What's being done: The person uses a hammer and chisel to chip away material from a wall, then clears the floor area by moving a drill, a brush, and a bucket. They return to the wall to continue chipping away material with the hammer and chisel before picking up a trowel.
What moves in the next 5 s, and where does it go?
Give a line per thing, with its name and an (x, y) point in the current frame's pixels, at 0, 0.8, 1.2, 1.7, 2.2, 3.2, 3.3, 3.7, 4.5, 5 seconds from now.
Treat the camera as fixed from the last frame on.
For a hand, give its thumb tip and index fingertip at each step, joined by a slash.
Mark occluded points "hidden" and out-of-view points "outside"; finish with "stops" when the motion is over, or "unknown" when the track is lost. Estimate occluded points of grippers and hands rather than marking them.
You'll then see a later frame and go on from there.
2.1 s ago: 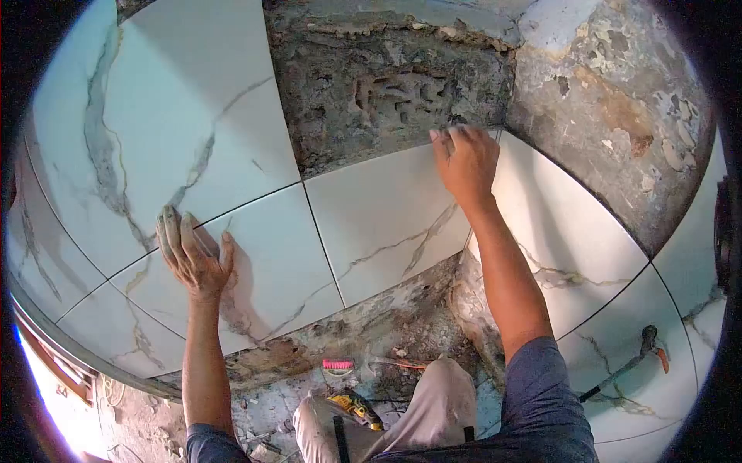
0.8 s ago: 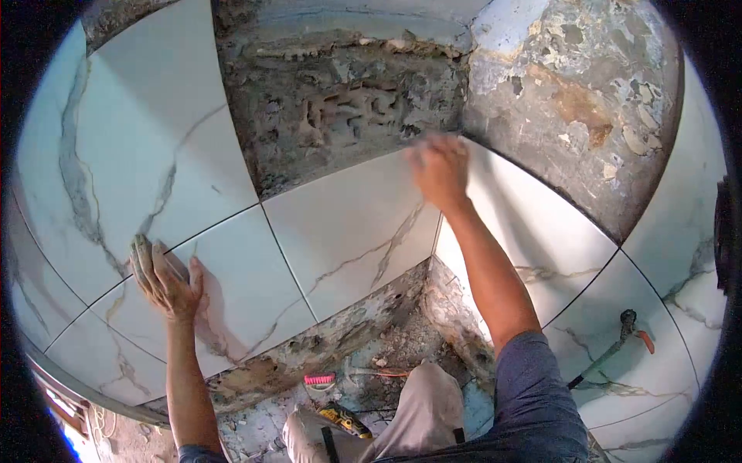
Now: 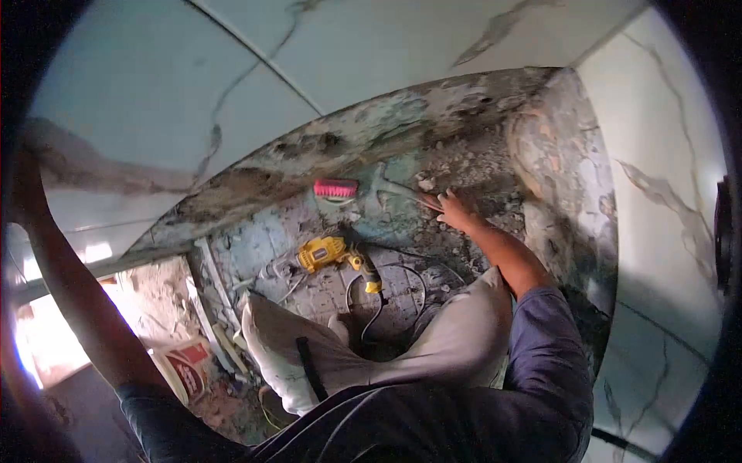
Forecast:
claw hammer with orange handle: (406, 192) (401, 193) (382, 195) (365, 203) (382, 195) (415, 193) stops
right hand: (435, 218)/(438, 198) (433, 211)/(432, 187) (417, 205)/(410, 181) (388, 209)/(380, 186) (413, 206)/(407, 182) (438, 204)/(438, 189) (438, 205)/(436, 189) (437, 205)/(435, 190) (432, 202)/(430, 189) (436, 201)/(437, 189)

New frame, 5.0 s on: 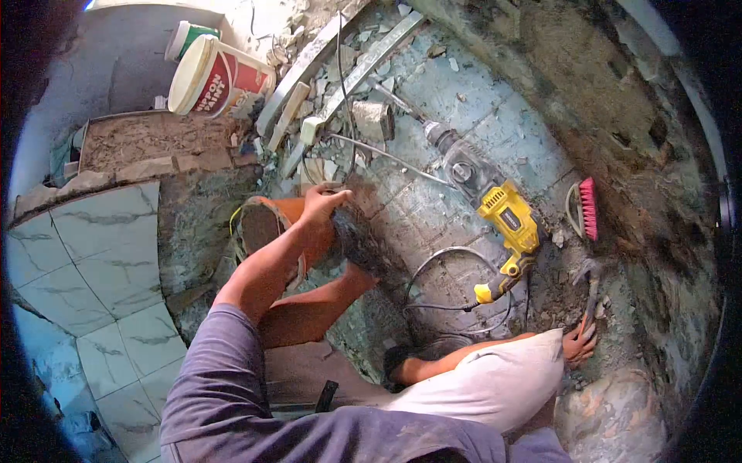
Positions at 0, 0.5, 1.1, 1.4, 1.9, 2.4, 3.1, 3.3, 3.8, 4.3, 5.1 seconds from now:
left hand: (347, 190)/(341, 185) (354, 248)/(381, 217) (293, 98)/(314, 52) (294, 135)/(320, 91) (346, 217)/(337, 199) (384, 215)/(366, 197) (305, 259)/(299, 230) (419, 227)/(414, 228) (423, 209)/(436, 218) (376, 264)/(382, 275) (353, 296)/(352, 300)

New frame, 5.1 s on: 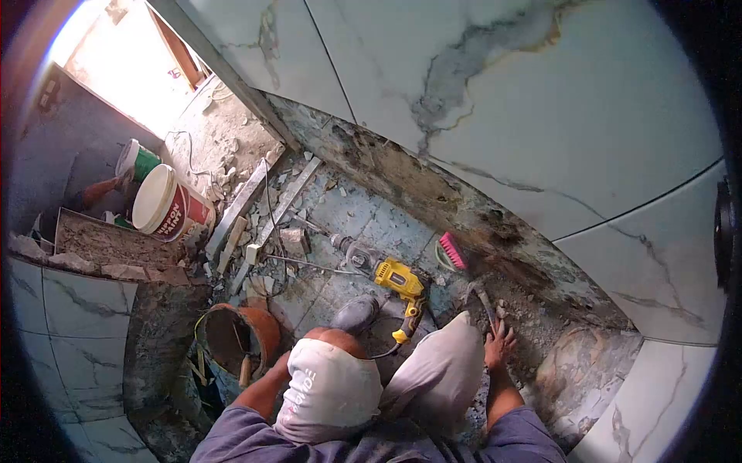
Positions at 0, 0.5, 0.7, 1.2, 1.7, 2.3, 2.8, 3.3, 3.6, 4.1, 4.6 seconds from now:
claw hammer with orange handle: (487, 307) (489, 309) (488, 307) (488, 307) (488, 306) (489, 306) (491, 302) (500, 304) (484, 304) (496, 329) (533, 346)
left hand: (307, 360)/(307, 366) (340, 343)/(338, 348) (330, 359)/(328, 364) (314, 377)/(314, 381) (322, 379)/(321, 382) (343, 367)/(341, 370) (335, 368)/(332, 369) (316, 368)/(311, 357) (334, 335)/(334, 327) (371, 336)/(372, 326) (413, 280)/(436, 257)
right hand: (489, 335)/(504, 321) (490, 334)/(505, 321) (488, 335)/(503, 320) (489, 334)/(504, 320) (489, 333)/(504, 319) (488, 334)/(502, 320) (500, 332)/(508, 323) (498, 331)/(504, 326) (489, 322)/(497, 316) (487, 349)/(493, 349) (519, 370)/(523, 373)

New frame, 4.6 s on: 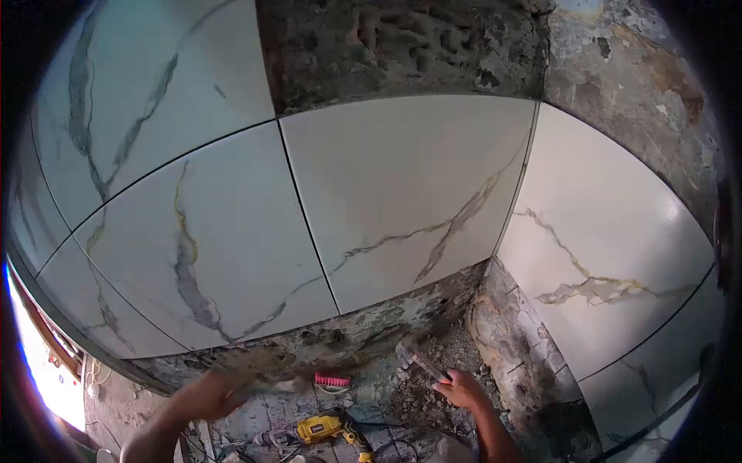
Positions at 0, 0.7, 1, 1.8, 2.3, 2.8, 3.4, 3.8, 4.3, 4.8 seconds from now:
claw hammer with orange handle: (424, 366) (596, 323) (631, 357) hidden hidden hidden (604, 298) hidden (677, 360) (611, 278)
steel chisel: hidden (473, 134) (450, 109) (453, 67) (463, 75) (464, 78) (461, 89) (492, 101) (469, 91) (465, 97)
left hand: (250, 403)/(254, 384) (505, 136)/(476, 120) (494, 102)/(450, 96) (489, 49)/(451, 61) (495, 68)/(464, 76) (498, 55)/(459, 70) (499, 73)/(460, 81) (541, 97)/(499, 101) (499, 78)/(470, 84) (494, 86)/(466, 89)
right hand: (434, 386)/(447, 382) (546, 349)/(542, 342) (562, 382)/(563, 362) (599, 396)/(571, 423) unknown

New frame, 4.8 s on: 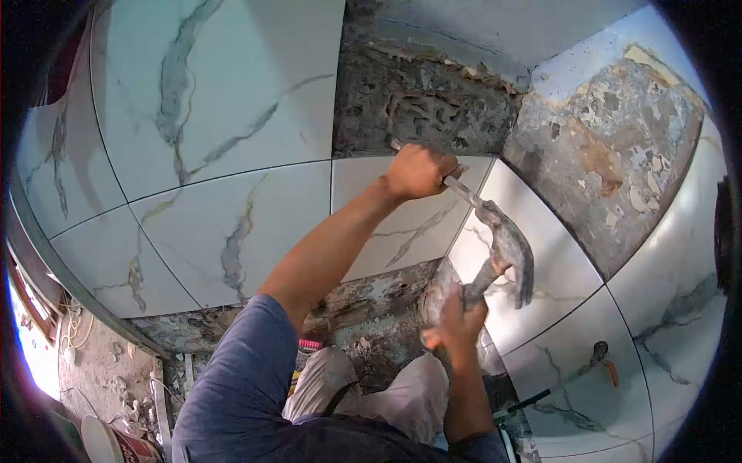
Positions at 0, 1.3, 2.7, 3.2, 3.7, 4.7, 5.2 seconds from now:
claw hammer with orange handle: (489, 272) (501, 327) (568, 344) (561, 350) (559, 343) (508, 304) (483, 274)
steel chisel: (438, 175) (430, 173) (448, 163) (444, 162) (437, 171) (435, 161) (432, 166)
left hand: (455, 172)/(440, 171) (449, 169)/(428, 170) (491, 173)/(468, 168) (482, 170)/(460, 168) (476, 183)/(456, 180) (472, 164)/(452, 164) (464, 172)/(445, 168)
right hand: (459, 286)/(459, 292) (456, 304)/(450, 304) (532, 334)/(525, 323) (504, 314)/(491, 317) (515, 323)/(508, 326) (476, 293)/(470, 299) (459, 287)/(476, 269)

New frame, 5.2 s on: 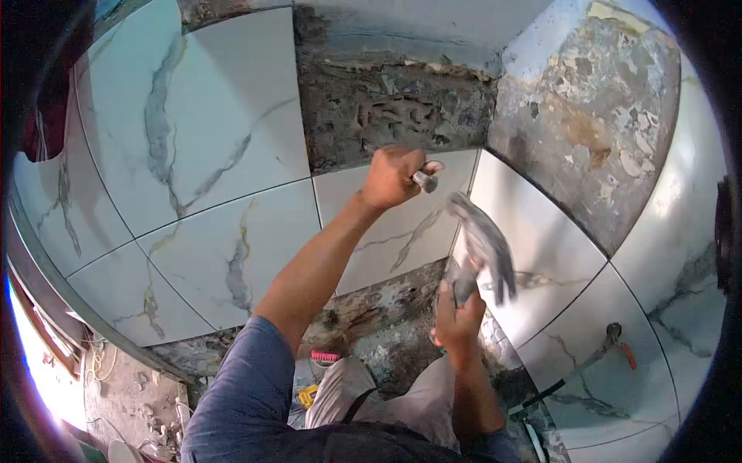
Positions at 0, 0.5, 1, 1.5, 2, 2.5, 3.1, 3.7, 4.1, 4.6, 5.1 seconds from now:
claw hammer with orange handle: (471, 269) (550, 341) (546, 334) (534, 330) (549, 335) (547, 334) (537, 328) (534, 329) (466, 280) (541, 347) (535, 339)
steel chisel: (401, 168) (370, 177) (411, 179) (410, 185) (449, 191) (448, 183) (420, 198) (399, 184) stops
left hand: (435, 168)/(414, 168) (392, 167)/(378, 172) (456, 188)/(430, 189) (460, 197)/(431, 198) (493, 220)/(465, 210) (485, 211)/(466, 199) (469, 225)/(440, 217) (445, 194)/(418, 192) (440, 195)/(415, 191) (447, 187)/(419, 185) (448, 186)/(422, 184)
right hand: (447, 285)/(464, 264) (509, 341)/(513, 337) (505, 334)/(510, 332) (487, 333)/(489, 333) (500, 337)/(507, 328) (503, 331)/(499, 341) (495, 327)/(494, 334) (482, 322)/(476, 334) (438, 306)/(440, 313) (485, 323)/(487, 328) (470, 307)/(472, 309)

